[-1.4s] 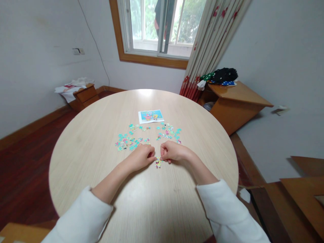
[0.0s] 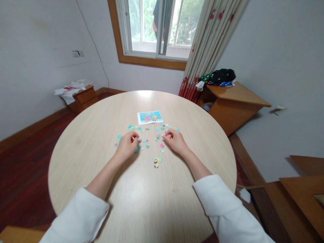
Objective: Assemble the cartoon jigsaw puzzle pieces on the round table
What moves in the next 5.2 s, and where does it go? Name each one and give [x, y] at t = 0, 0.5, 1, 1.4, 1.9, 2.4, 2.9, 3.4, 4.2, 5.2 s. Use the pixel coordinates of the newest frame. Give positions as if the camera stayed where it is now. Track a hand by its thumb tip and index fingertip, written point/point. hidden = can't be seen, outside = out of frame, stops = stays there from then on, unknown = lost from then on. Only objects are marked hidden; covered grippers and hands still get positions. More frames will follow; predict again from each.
small teal and yellow jigsaw piece: [147, 146] [147, 146] [147, 146] [148, 148] [147, 148] [148, 148] [150, 149] [152, 158] [153, 159] [154, 160]
left hand: [136, 138]/[139, 140] [140, 140]/[141, 141] [146, 147]/[148, 145] [148, 149]/[148, 148] [146, 150]/[149, 148] [145, 151]/[149, 148] [149, 151]/[149, 147] [151, 159]/[154, 159] [154, 160]/[156, 162] [153, 160]/[156, 163]
right hand: [163, 137]/[166, 138] [162, 138]/[165, 139] [161, 139]/[164, 141] [161, 140]/[165, 141] [162, 140]/[164, 141] [161, 140]/[164, 141] [161, 140]/[164, 141] [161, 140]/[164, 141] [161, 141]/[164, 142] [160, 160]/[165, 156]

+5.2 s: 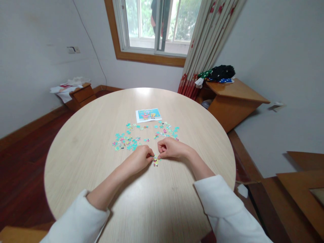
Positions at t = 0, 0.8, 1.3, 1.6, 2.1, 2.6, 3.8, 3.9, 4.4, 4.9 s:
left hand: [152, 158]/[155, 162] [153, 158]/[153, 158] [151, 150]/[152, 155] [148, 148]/[149, 152] [148, 148]/[146, 149] [149, 156]/[147, 156] [140, 140]/[139, 142] [139, 140]/[139, 141] [139, 142]/[135, 144] [126, 135]/[123, 136]
right hand: [159, 158]/[163, 154] [158, 159]/[163, 154] [155, 158]/[161, 153] [155, 150]/[161, 149] [160, 139]/[160, 140] [159, 141]/[159, 141] [164, 136]/[158, 137] [165, 135]/[159, 135] [163, 136]/[159, 134] [160, 138]/[157, 137]

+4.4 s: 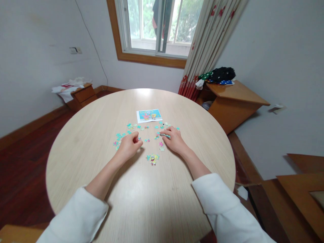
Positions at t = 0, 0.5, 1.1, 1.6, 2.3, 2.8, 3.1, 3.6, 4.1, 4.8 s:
small teal and pink jigsaw piece: [161, 144] [161, 144] [161, 144] [161, 144] [160, 142] [159, 142] [159, 142] [159, 141] [159, 140] [153, 141]
left hand: [140, 142]/[135, 143] [127, 135]/[124, 135] [125, 133]/[121, 136] [127, 134]/[123, 136] [127, 134]/[123, 137] [128, 134]/[124, 137] [128, 134]/[124, 137] [128, 134]/[124, 137] [130, 134]/[126, 137] [143, 140]/[141, 141]
right hand: [163, 136]/[159, 134] [160, 139]/[158, 138] [160, 139]/[159, 140] [160, 139]/[160, 140] [159, 142]/[159, 142] [159, 142]/[159, 142] [159, 142]/[159, 142] [159, 142]/[157, 143] [159, 138]/[157, 139] [152, 140]/[154, 139]

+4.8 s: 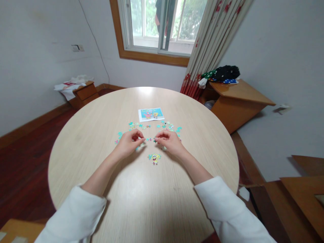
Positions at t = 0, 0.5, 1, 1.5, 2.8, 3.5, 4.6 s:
small teal and pink jigsaw piece: [155, 140] [150, 143] [150, 150] [151, 161] stops
left hand: [145, 139]/[143, 140] [150, 146]/[148, 145] [151, 150]/[149, 149] [148, 160]/[146, 159] [147, 143]/[140, 146] stops
right hand: [154, 139]/[156, 139] [150, 145]/[152, 143] [149, 149]/[151, 149] [150, 158]/[152, 160] stops

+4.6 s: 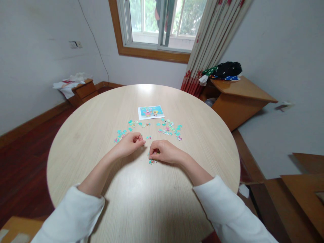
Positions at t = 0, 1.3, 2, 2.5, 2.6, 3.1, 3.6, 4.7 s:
left hand: [146, 141]/[140, 145] [151, 153]/[143, 151] [154, 160]/[145, 156] [153, 161]/[146, 157] [153, 161]/[146, 157] [153, 161]/[147, 158] [129, 132]/[130, 134] [131, 138]/[133, 136]
right hand: [151, 158]/[151, 159] [153, 140]/[158, 142] [158, 135]/[162, 137] [159, 133]/[163, 137] [159, 133]/[164, 137] [159, 135]/[162, 137] [160, 136]/[161, 138] [158, 138]/[161, 140]

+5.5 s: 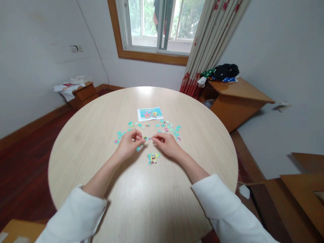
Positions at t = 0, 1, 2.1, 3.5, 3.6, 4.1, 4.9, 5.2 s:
small teal and green jigsaw piece: [145, 138] [155, 151] [158, 161] stops
left hand: [144, 140]/[141, 139] [152, 149]/[148, 149] [154, 157]/[147, 157] [154, 157]/[147, 158] [153, 157]/[147, 158] [151, 152]/[146, 155] [140, 144]/[139, 147] [129, 133]/[131, 135]
right hand: [153, 139]/[151, 142] [155, 149]/[155, 151] [159, 159]/[157, 160] [159, 158]/[158, 160] [160, 158]/[159, 160] [157, 147]/[160, 147] [164, 143]/[163, 145] [163, 139]/[161, 141]

